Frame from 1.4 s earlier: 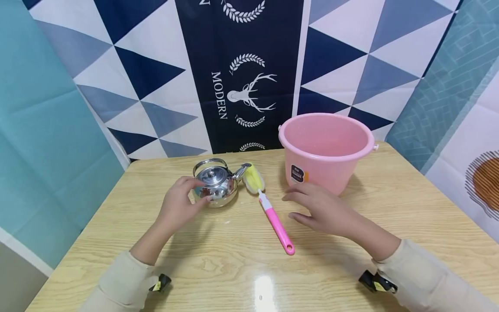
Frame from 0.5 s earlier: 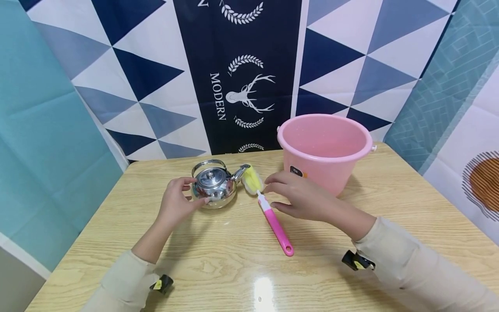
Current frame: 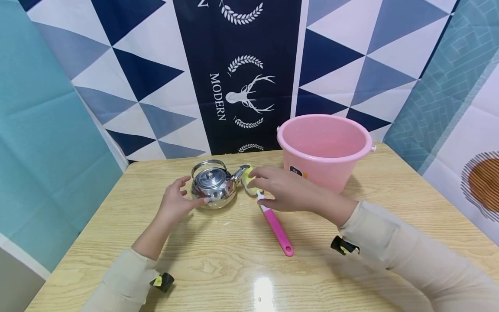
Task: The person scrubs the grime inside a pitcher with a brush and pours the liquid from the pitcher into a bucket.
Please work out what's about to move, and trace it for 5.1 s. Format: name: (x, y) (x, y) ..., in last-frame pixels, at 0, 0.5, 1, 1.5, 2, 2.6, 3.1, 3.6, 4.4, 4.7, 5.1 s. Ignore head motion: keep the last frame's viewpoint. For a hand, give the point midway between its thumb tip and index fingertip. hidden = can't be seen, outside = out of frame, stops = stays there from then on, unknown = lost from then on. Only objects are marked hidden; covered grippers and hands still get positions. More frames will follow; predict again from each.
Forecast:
round steel teapot lid: (211, 178) (211, 178) (211, 178) (211, 178) (207, 178) (206, 179) (206, 178) (208, 176) (222, 192) (226, 199) (233, 217)
right hand: (261, 196) (251, 192) (243, 187) (231, 184) (220, 175) (214, 180) (215, 180) (219, 178) (233, 195) (238, 203) (244, 218)

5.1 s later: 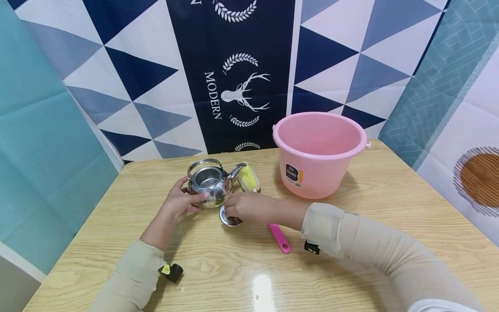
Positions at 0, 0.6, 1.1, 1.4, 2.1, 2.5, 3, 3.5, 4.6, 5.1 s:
round steel teapot lid: (230, 216) (236, 228) (237, 229) (238, 229) (242, 227) stops
right hand: (241, 217) (249, 226) (250, 227) (246, 224) (242, 209) (236, 196) (225, 189) (221, 186) (217, 186) (215, 182)

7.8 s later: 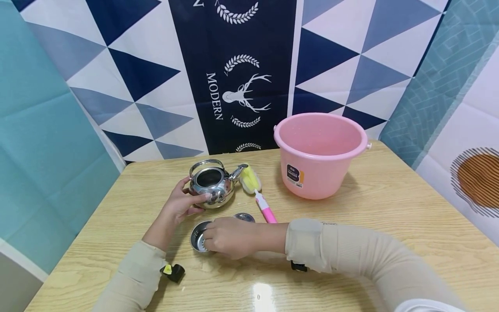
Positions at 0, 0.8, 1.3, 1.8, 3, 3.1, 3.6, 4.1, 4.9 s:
pink-handled yellow sponge brush: (265, 208) (265, 208) (265, 208) (265, 208) (267, 209) (267, 209) (271, 206) (277, 202) (281, 189)
right hand: (223, 249) (223, 247) (226, 240) (242, 232) (277, 218) (277, 219) (284, 216) (284, 211) (290, 200)

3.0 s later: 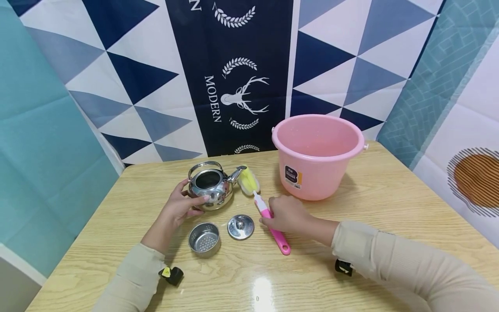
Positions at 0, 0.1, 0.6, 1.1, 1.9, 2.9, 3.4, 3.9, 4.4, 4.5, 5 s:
pink-handled yellow sponge brush: (264, 210) (264, 209) (269, 206) (273, 201) (278, 188) (259, 168) (249, 161) (226, 152) (216, 159) (216, 160) (208, 162)
right hand: (275, 219) (275, 220) (283, 217) (283, 212) (288, 201) (274, 176) (267, 162) (240, 144) (225, 156) (223, 156) (215, 157)

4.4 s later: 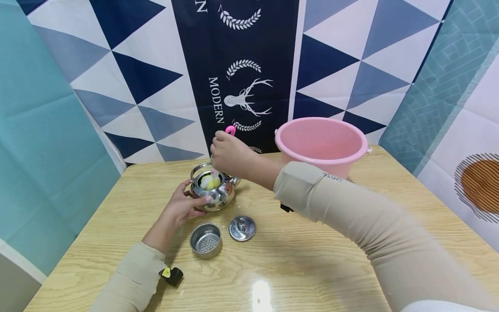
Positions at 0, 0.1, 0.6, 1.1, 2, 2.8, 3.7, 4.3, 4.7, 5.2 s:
pink-handled yellow sponge brush: (219, 159) (219, 161) (211, 162) (215, 158) (213, 162) (213, 159) (211, 163) stops
right hand: (228, 156) (226, 157) (218, 158) (224, 158) (222, 161) (221, 160) (220, 162) (220, 163) (216, 166) (220, 165)

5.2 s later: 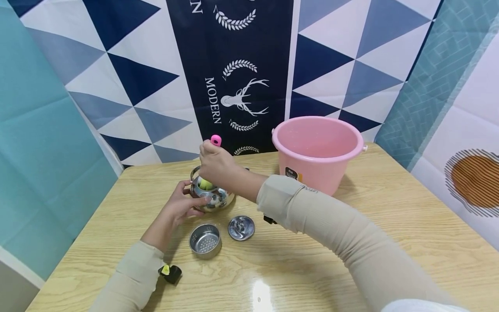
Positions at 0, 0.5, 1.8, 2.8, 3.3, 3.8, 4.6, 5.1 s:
right hand: (218, 165) (226, 160) (221, 163) (229, 163) (229, 169) (223, 162) (227, 160) (223, 164)

